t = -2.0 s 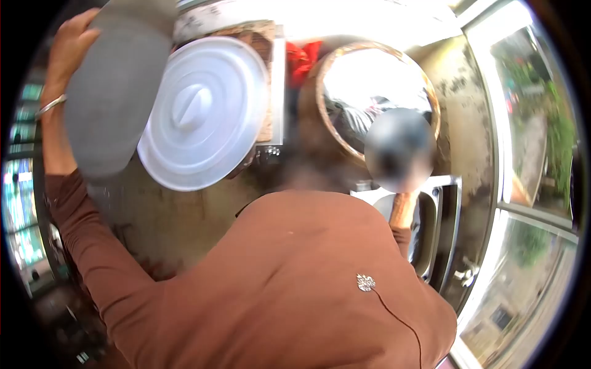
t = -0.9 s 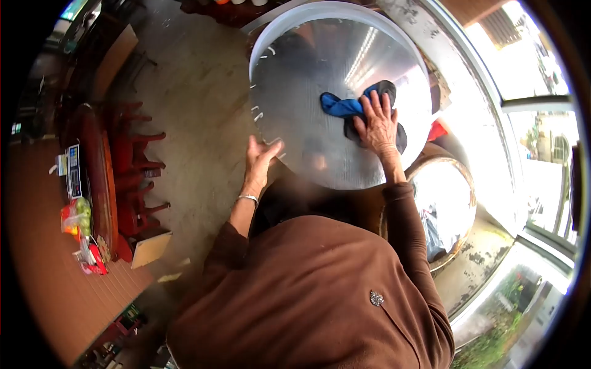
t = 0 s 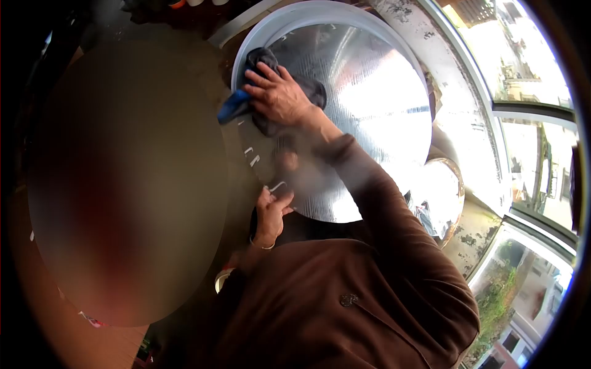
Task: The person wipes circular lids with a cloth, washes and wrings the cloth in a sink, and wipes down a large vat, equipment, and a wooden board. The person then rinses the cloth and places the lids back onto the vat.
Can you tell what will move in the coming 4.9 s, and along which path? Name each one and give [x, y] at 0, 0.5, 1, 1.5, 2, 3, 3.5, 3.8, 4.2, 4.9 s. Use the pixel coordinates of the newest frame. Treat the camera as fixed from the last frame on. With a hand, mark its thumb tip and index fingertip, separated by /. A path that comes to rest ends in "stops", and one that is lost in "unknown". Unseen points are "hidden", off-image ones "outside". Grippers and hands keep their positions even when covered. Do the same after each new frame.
round shiny metal lid: [334, 125] [331, 124] [331, 125] [333, 118] [334, 122] [333, 116] [327, 116] [327, 120] [358, 128] [358, 128]
blue and gray cloth: [268, 95] [373, 44] [392, 133] [382, 173] [395, 194] [270, 171] [332, 187] [389, 207] [437, 273] [431, 242]
left hand: [291, 190]/[284, 185] [290, 189]/[279, 190] [291, 188]/[282, 184] [289, 188]/[282, 185] [284, 185]/[280, 185] [228, 189]/[269, 173] [261, 182]/[257, 188] [279, 187]/[274, 197] [431, 202]/[430, 191] [424, 182]/[425, 161]
right hand: [256, 103]/[247, 88] [376, 47]/[369, 35] [381, 145]/[385, 123] [372, 185]/[375, 174] [385, 203]/[391, 191] [257, 174]/[248, 157] [322, 197]/[323, 183] [384, 214]/[395, 205] [442, 280]/[442, 280] [445, 246]/[442, 246]

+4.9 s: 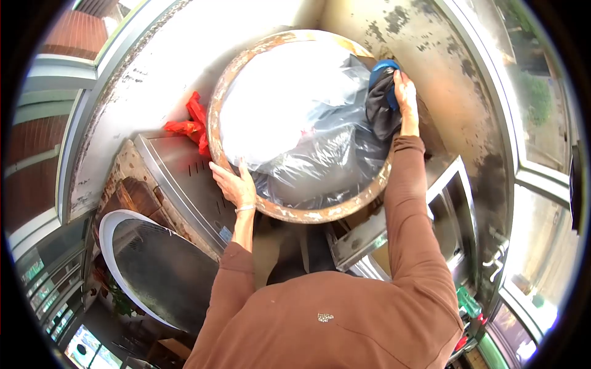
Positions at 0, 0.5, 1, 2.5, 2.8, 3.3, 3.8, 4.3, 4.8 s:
blue and gray cloth: [382, 97] [265, 49] [221, 137] [274, 208] [290, 231] [272, 278] [346, 233] [412, 110] [400, 171]
left hand: [243, 159]/[209, 164] [244, 157]/[207, 163] [213, 176]/[202, 178] [278, 276]/[277, 267] [283, 283]/[279, 272] [273, 277]/[276, 253] [349, 230]/[349, 220] [409, 134]/[408, 131] [383, 188]/[386, 186]
right hand: [396, 71]/[398, 71] [249, 46]/[247, 46] [206, 175]/[210, 171] [259, 213]/[252, 206] [281, 244]/[276, 238] [279, 297]/[277, 274] [362, 278]/[376, 265] [364, 275]/[380, 263] [367, 276]/[379, 268]

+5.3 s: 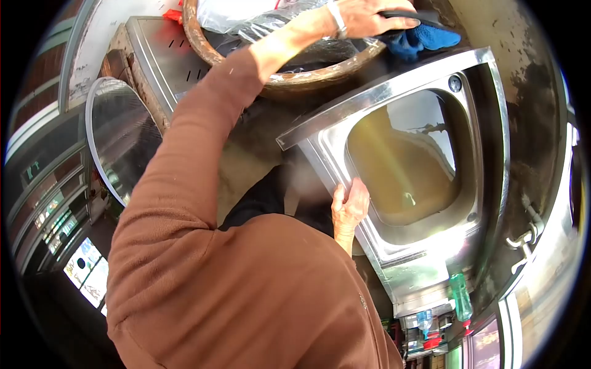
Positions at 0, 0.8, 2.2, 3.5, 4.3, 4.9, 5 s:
blue and gray cloth: [417, 37] [227, 99] [207, 71] [288, 101] [283, 106] [310, 110] [302, 111]
left hand: [416, 26]/[416, 24] [221, 109]/[220, 103] [210, 70]/[201, 67] [283, 97]/[285, 93] [260, 90]/[270, 81] [312, 113]/[312, 107] [309, 113]/[308, 106]

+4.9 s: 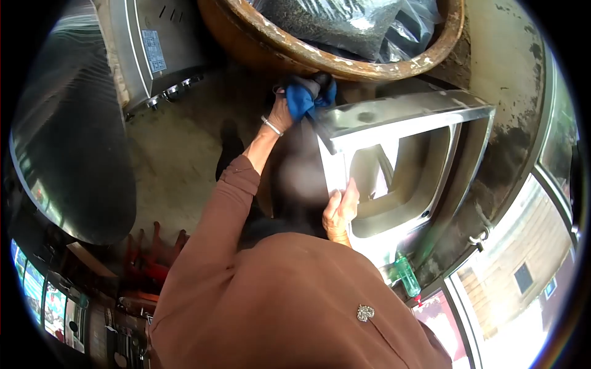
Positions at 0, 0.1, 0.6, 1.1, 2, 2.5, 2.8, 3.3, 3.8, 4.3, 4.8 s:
blue and gray cloth: [307, 95] [304, 96] [318, 105] [320, 98] [321, 145] [533, 115] [462, 21] hidden hidden hidden hidden
left hand: [308, 100]/[310, 92] [312, 100]/[313, 92] [315, 117]/[313, 109] [320, 97]/[330, 92] [313, 69]/[322, 87] unknown
right hand: [337, 191]/[351, 179] [338, 191]/[352, 178] [338, 192]/[352, 178] [336, 193]/[356, 180] [384, 196]/[382, 186] [538, 126]/[535, 111] [477, 19]/[464, 17] unknown

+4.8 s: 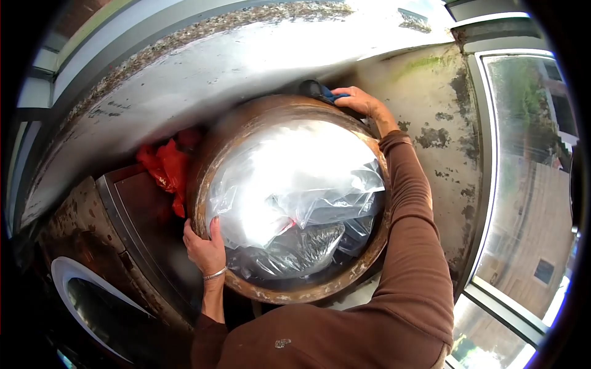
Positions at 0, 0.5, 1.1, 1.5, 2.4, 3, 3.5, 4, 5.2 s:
blue and gray cloth: [321, 93] [366, 127] [365, 77] [366, 75] [281, 87] [213, 110] [173, 158] [178, 151] [198, 127]
right hand: [336, 104]/[331, 98] [358, 123]/[358, 125] [385, 66]/[376, 65] [375, 77]/[371, 71] [294, 94]/[290, 90] [199, 138]/[200, 136] [180, 191]/[179, 191] [185, 181]/[189, 179] [201, 146]/[201, 145]

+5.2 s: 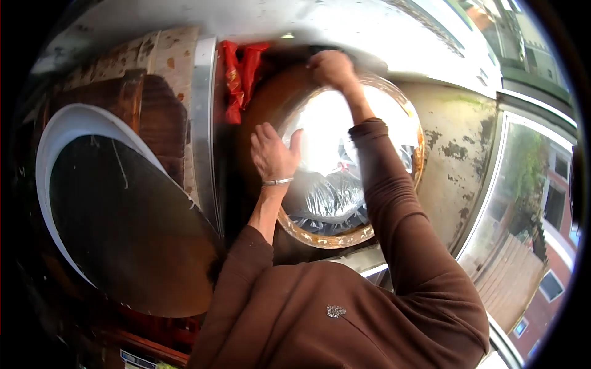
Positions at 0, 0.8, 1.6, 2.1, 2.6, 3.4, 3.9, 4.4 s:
blue and gray cloth: [321, 54] [389, 77] [411, 198] [394, 201] [377, 239] [306, 310] [319, 261] [326, 234]
left hand: [298, 131]/[267, 126] [302, 130]/[270, 126] [306, 132]/[268, 126] [300, 130]/[264, 131] [305, 132]/[269, 131] [297, 126]/[266, 127] [292, 111]/[252, 98] [293, 112]/[252, 99]
right hand: [316, 68]/[312, 68] [412, 105]/[404, 96] [402, 219]/[397, 210] [385, 212]/[380, 209] [379, 231]/[373, 229] [306, 333]/[299, 322] [273, 266]/[274, 260] [290, 238]/[291, 233]

